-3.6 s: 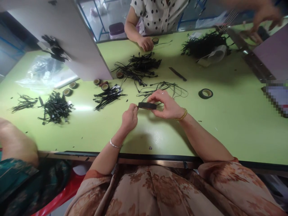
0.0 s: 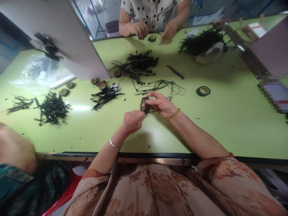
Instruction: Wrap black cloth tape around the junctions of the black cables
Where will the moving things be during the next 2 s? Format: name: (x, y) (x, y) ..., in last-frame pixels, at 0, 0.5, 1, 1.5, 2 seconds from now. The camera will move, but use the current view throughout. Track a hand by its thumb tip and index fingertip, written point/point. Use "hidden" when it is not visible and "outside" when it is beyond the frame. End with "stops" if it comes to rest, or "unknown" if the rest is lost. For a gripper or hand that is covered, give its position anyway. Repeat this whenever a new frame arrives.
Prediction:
black cloth tape roll: (145, 105) (146, 103) (140, 108) (143, 107) (145, 102)
thin black branched cable: (153, 110) (145, 93) (138, 95) (151, 95) (146, 92)
left hand: (144, 115)/(141, 118) (139, 109)/(139, 113) (134, 104)/(131, 110) (143, 114)/(141, 118) (139, 108)/(137, 115)
right hand: (144, 100)/(147, 97) (147, 106)/(150, 95) (144, 115)/(143, 106) (141, 103)/(141, 101) (146, 106)/(150, 95)

